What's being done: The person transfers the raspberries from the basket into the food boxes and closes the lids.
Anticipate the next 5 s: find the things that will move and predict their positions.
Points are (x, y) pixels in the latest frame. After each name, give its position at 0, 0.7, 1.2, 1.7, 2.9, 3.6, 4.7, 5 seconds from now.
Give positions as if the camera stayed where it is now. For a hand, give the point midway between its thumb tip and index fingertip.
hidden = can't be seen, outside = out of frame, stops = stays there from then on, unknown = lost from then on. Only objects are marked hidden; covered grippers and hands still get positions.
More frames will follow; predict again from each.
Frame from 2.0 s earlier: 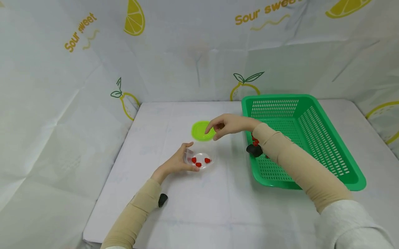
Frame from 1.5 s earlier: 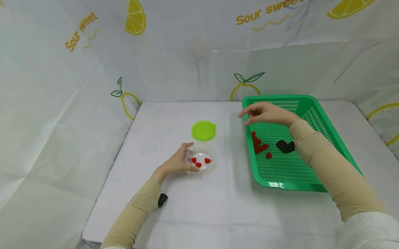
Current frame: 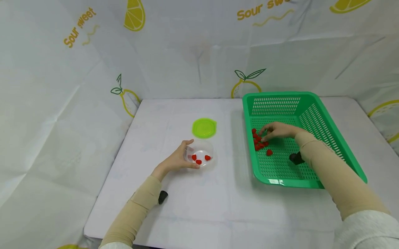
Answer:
red raspberry: (259, 139) (259, 138) (260, 133) (261, 122) (223, 118) (201, 126) (197, 142) (197, 144)
right hand: (266, 139) (265, 139) (267, 133) (268, 122) (229, 117) (207, 125) (202, 142) (203, 144)

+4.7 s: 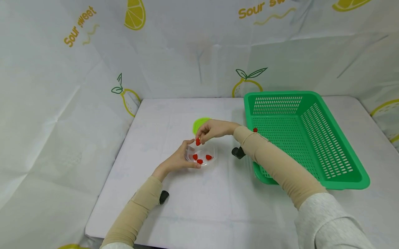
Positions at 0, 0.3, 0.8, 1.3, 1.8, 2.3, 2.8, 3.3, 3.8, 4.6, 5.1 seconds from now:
red raspberry: (198, 142) (198, 144) (198, 148) (199, 152) (208, 152) stops
right hand: (203, 141) (204, 143) (204, 148) (204, 151) (205, 151) (206, 151) (208, 144) (221, 127) (242, 120) (268, 131) (273, 142)

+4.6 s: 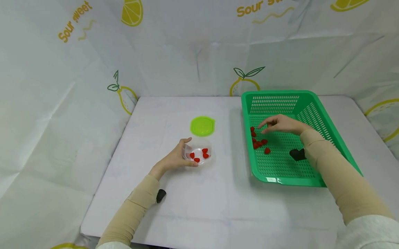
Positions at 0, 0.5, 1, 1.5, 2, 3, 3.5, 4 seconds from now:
red raspberry: (264, 142) (264, 142) (264, 141) (263, 136) (264, 128) (244, 116) (224, 114) (205, 118)
right hand: (266, 130) (270, 141) (271, 143) (270, 137) (271, 129) (252, 117) (231, 114) (211, 118)

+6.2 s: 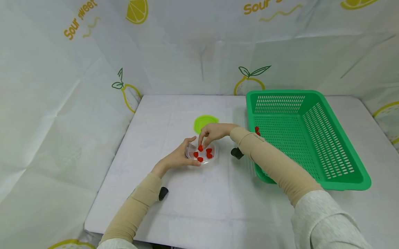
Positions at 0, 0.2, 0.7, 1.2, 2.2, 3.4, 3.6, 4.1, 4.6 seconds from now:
right hand: (205, 148) (205, 149) (206, 149) (205, 147) (220, 127) (267, 120) (267, 122) (265, 131) (264, 134)

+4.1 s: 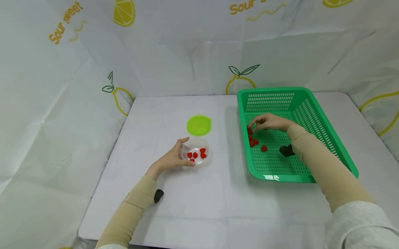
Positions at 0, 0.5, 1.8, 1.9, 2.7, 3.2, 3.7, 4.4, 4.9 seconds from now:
red raspberry: (250, 132) (250, 132) (252, 129) (252, 128) (254, 119) (244, 114) (226, 113) (200, 121) (192, 131)
right hand: (256, 129) (255, 132) (257, 133) (257, 133) (260, 120) (251, 116) (233, 114) (205, 121) (197, 132)

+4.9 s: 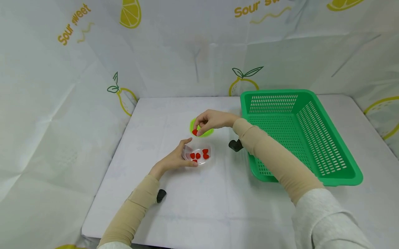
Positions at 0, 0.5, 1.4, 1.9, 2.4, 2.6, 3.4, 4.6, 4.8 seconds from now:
red raspberry: (195, 132) (199, 143) (194, 151) stops
right hand: (200, 133) (203, 144) (203, 147) (202, 146) (209, 135) (217, 128) (258, 121) (265, 143) (265, 143)

